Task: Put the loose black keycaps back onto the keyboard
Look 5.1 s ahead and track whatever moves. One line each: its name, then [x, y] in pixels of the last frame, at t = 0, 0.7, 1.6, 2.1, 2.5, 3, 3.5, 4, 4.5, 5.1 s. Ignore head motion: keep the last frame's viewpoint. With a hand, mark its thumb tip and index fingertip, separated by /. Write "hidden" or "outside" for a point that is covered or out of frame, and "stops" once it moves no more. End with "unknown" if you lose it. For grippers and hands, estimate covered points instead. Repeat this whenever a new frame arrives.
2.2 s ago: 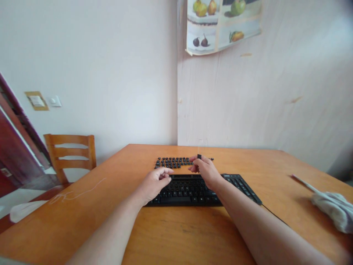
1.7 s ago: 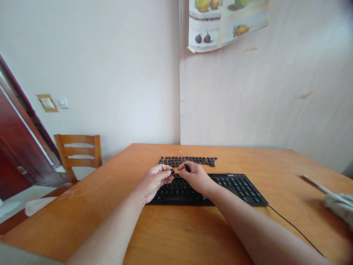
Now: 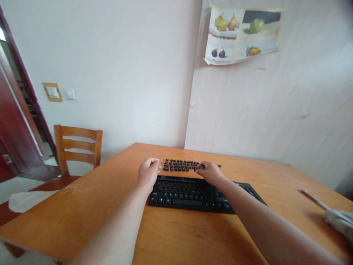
wire keycap puller with black handle: [202, 167] [196, 166] [196, 167] [218, 163] [248, 173] [246, 180] [248, 181] [257, 171] [250, 171] [244, 173]
left hand: [161, 162]/[160, 162] [162, 163]/[162, 164] [163, 163]/[163, 164] [163, 163]/[162, 165] [164, 166]/[164, 167] [168, 169]/[166, 171] [169, 170]/[167, 172] [171, 170]/[168, 172] [169, 159]/[167, 159] [183, 166]/[183, 168]
right hand: [198, 172]/[198, 170] [194, 172]/[194, 172] [193, 171]/[194, 171] [212, 162]/[213, 170] [242, 171]/[243, 179] [241, 177]/[242, 184] [243, 179]/[246, 187] [251, 168]/[250, 177] [244, 169]/[241, 175] [238, 175]/[235, 175]

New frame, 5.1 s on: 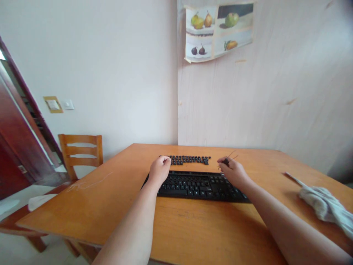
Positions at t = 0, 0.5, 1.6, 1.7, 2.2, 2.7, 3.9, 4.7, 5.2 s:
wire keycap puller with black handle: [226, 162] [204, 156] [186, 167] [186, 168] [184, 170] [183, 171] [186, 171] [190, 166] [192, 164]
left hand: [170, 160]/[171, 162] [176, 170]/[177, 173] [178, 171]/[177, 175] [178, 171]/[178, 175] [177, 173]/[178, 175] [176, 174]/[178, 175] [179, 171]/[177, 176] [177, 173]/[177, 174] [177, 167]/[179, 168]
right hand: [220, 164]/[219, 164] [197, 160]/[198, 159] [177, 170]/[182, 175] [177, 171]/[182, 176] [176, 174]/[181, 180] [176, 174]/[181, 179] [176, 171]/[183, 178] [181, 162]/[185, 173] [185, 158]/[186, 168]

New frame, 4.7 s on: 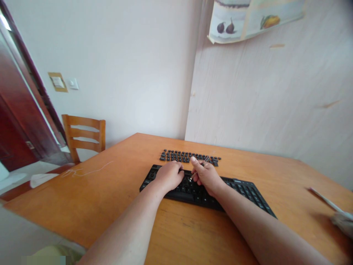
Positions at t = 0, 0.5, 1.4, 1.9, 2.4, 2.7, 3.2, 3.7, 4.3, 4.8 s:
wire keycap puller with black handle: [200, 166] [203, 164] [208, 161] [202, 160] [198, 166] [197, 166] [205, 158] [198, 159] stops
black keycap: hidden [188, 173] [188, 163] [188, 162] [188, 162] [188, 162] [197, 158] [193, 162] stops
left hand: [183, 172]/[183, 173] [184, 165]/[186, 166] [186, 162]/[184, 161] [185, 162]/[184, 160] [185, 162]/[185, 159] [185, 162]/[185, 160] [172, 154]/[172, 155] [163, 150]/[164, 151] stops
right hand: [191, 161]/[192, 173] [196, 157]/[195, 168] [201, 154]/[197, 163] [196, 158]/[193, 159] [190, 166]/[187, 163] [189, 166]/[188, 164] [198, 161]/[199, 160] [197, 164]/[197, 164] [194, 164]/[194, 164] [194, 161]/[196, 162]

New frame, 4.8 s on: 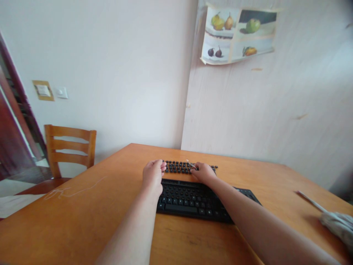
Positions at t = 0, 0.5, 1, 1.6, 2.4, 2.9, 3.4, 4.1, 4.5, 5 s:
wire keycap puller with black handle: [195, 167] [214, 166] [201, 176] [200, 183] [199, 183] [200, 183] [201, 182] [203, 177] [202, 176] [207, 168]
left hand: [163, 161]/[163, 162] [168, 160]/[166, 163] [179, 167]/[178, 171] [184, 173]/[184, 177] [187, 175]/[186, 180] [187, 178]/[187, 182] stops
right hand: [192, 171]/[194, 171] [212, 157]/[206, 166] [196, 184]/[197, 181] [195, 193]/[197, 190] [186, 183]/[193, 194] [192, 183]/[194, 192] [194, 181]/[196, 190] [197, 168]/[196, 179] [198, 166]/[195, 176] [197, 163]/[197, 172]

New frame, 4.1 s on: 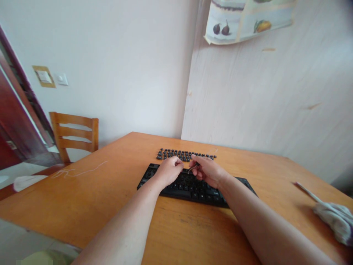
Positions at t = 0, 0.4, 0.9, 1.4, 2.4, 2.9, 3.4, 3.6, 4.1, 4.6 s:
wire keycap puller with black handle: [199, 165] [198, 164] [203, 156] [218, 186] [230, 226] stops
left hand: [183, 166]/[183, 168] [184, 164]/[183, 168] [184, 166]/[184, 168] [180, 152]/[181, 153] outside outside outside outside outside outside
right hand: [193, 157]/[191, 166] [194, 154]/[191, 163] [192, 151]/[192, 160] [217, 187]/[214, 182] outside outside outside outside outside outside

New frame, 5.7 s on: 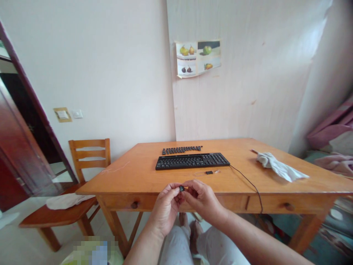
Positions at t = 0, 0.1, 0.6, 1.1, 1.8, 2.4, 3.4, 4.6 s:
black keycap: [181, 188] [183, 185] [187, 165] [187, 151] [189, 147] [187, 148] [188, 153] [185, 149]
left hand: [179, 189]/[180, 187] [180, 186]/[181, 183] [184, 162]/[185, 165] [185, 148]/[187, 150] [188, 145]/[187, 146] [179, 145]/[179, 147] [176, 152]/[176, 154] [177, 153]/[176, 155]
right hand: [185, 193]/[182, 189] [185, 189]/[183, 187] [190, 169]/[185, 166] [190, 152]/[186, 150] [190, 148]/[186, 148] [188, 148]/[187, 148] [188, 153]/[188, 153] [193, 149]/[194, 151]

